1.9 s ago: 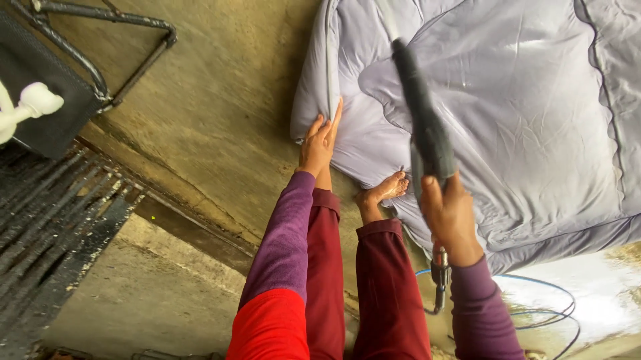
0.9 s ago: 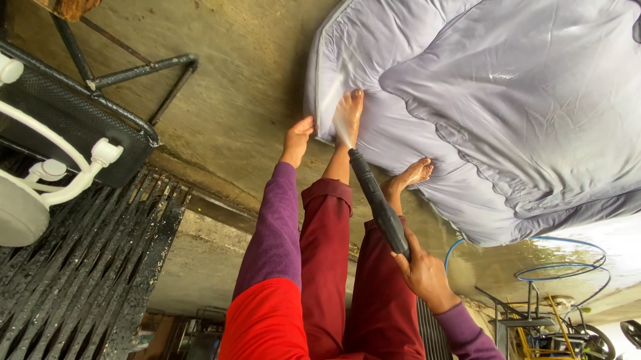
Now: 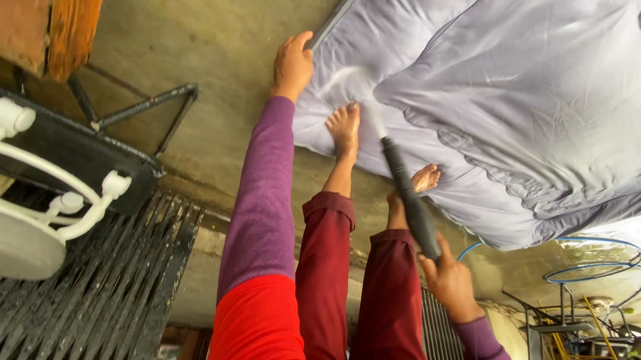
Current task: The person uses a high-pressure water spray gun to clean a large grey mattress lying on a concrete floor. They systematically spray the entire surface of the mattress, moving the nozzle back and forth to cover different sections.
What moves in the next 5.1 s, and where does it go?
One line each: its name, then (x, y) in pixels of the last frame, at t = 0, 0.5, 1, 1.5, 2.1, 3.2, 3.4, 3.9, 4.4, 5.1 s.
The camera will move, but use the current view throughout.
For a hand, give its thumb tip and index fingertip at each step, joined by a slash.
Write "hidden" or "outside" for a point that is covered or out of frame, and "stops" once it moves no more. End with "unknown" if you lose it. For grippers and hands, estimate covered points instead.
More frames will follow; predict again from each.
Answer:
black pressure washer spray gun: (414, 208) (494, 202) (495, 191) (509, 191) (536, 168) outside outside (589, 112) (530, 182) (482, 213)
large grey quilted mattress: (486, 110) (506, 102) (507, 104) (546, 100) (581, 98) (615, 101) (575, 96) (604, 106) (526, 132) (526, 132)
left hand: (305, 52)/(310, 33) (356, 25)/outside outside (438, 81)/(463, 56) (432, 85)/(457, 66) (431, 92)/(454, 76) (423, 94)/(454, 75) (429, 91)/(453, 73) (355, 47)/(362, 26) (274, 247)/(279, 239)
right hand: (421, 258)/(437, 234) (477, 254)/(466, 261) (476, 243)/(461, 246) (493, 247)/(478, 260) (516, 217)/(511, 230) (609, 118)/(609, 134) outside (580, 165)/(581, 179) (529, 229)/(529, 238) (472, 263)/(481, 241)

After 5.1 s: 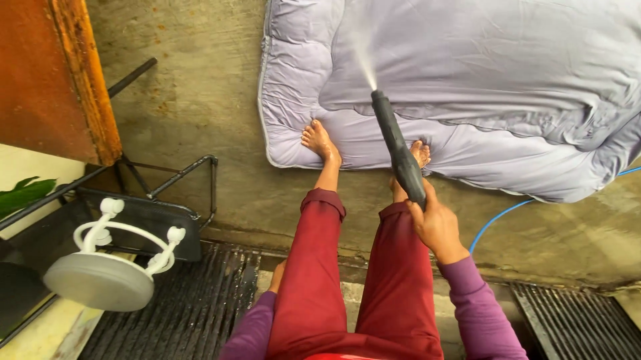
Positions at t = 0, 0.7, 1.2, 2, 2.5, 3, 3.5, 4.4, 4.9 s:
black pressure washer spray gun: (402, 158) (413, 199) (375, 193) (386, 201) (394, 171) (368, 196) (363, 166) (386, 197) (390, 204)
left hand: (296, 258)/(300, 252) (295, 188)/(294, 180) (283, 234)/(274, 220) (286, 243)/(279, 228) (291, 238)/(279, 221) (290, 212)/(269, 200) (283, 206)/(267, 196) (282, 199)/(268, 190) (287, 199)/(273, 190)
right hand: (409, 200)/(419, 181) (423, 230)/(428, 214) (388, 225)/(392, 209) (392, 234)/(398, 220) (397, 212)/(408, 192) (373, 227)/(381, 210) (366, 205)/(377, 184) (383, 230)/(396, 214) (390, 240)/(401, 223)

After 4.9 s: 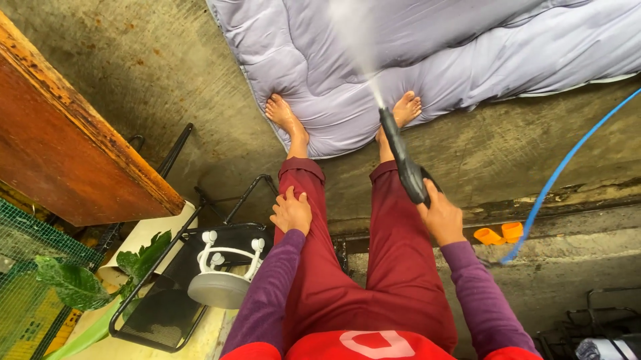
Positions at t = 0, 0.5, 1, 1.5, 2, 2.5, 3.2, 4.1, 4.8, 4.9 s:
black pressure washer spray gun: (405, 163) (409, 162) (448, 146) (441, 186) (446, 184) (453, 189) (492, 157) (482, 150) (465, 98) (463, 124)
left hand: (303, 194)/(292, 190) (305, 198)/(295, 194) (334, 194)/(325, 183) (423, 152)/(430, 147) (432, 149)/(434, 150) (431, 145)/(433, 147) (352, 177)/(343, 169) (315, 229)/(309, 218) (341, 223)/(337, 215) (341, 219)/(334, 212)
right hand: (417, 199)/(424, 178) (425, 201)/(430, 178) (459, 186)/(470, 165) (459, 220)/(466, 198) (463, 221)/(470, 199) (471, 225)/(478, 204) (499, 193)/(508, 175) (495, 189)/(504, 169) (477, 144)/(488, 118) (474, 164)/(484, 141)

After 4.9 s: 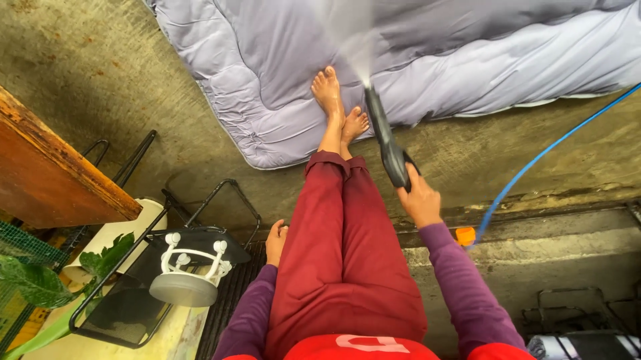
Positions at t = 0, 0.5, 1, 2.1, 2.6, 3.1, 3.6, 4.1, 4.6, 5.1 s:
black pressure washer spray gun: (389, 145) (373, 117) (430, 154) (475, 151) (499, 106) (466, 140) (474, 120) (450, 145) (459, 161) (511, 134)
left hand: (286, 226)/(283, 220) (279, 217)/(276, 209) (277, 208)/(274, 201) (315, 213)/(309, 207) (325, 217)/(319, 211) (325, 218)/(320, 213) (324, 218)/(319, 213) (323, 219)/(318, 213) (323, 218)/(317, 212) (327, 214)/(320, 208)
right hand: (397, 182)/(406, 161) (384, 163)/(396, 138) (435, 190)/(446, 175) (479, 186)/(493, 168) (493, 150)/(516, 130) (473, 172)/(485, 152) (476, 162)/(493, 139) (460, 175)/(469, 156) (473, 195)/(480, 173) (513, 170)/(528, 154)

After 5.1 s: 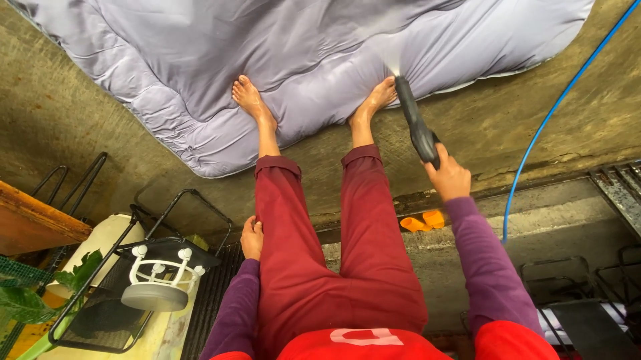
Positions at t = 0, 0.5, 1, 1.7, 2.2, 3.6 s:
black pressure washer spray gun: (419, 127) (421, 130) (440, 121) (442, 140) (419, 93) (481, 77)
left hand: (258, 221)/(254, 216) (259, 218)/(252, 212) (262, 216)/(253, 210) (264, 201)/(259, 190) (373, 213)/(357, 182) (393, 173)/(371, 161)
right hand: (424, 163)/(436, 146) (429, 166)/(440, 147) (447, 155)/(460, 138) (446, 173)/(460, 153) (429, 134)/(443, 110) (487, 120)/(506, 98)

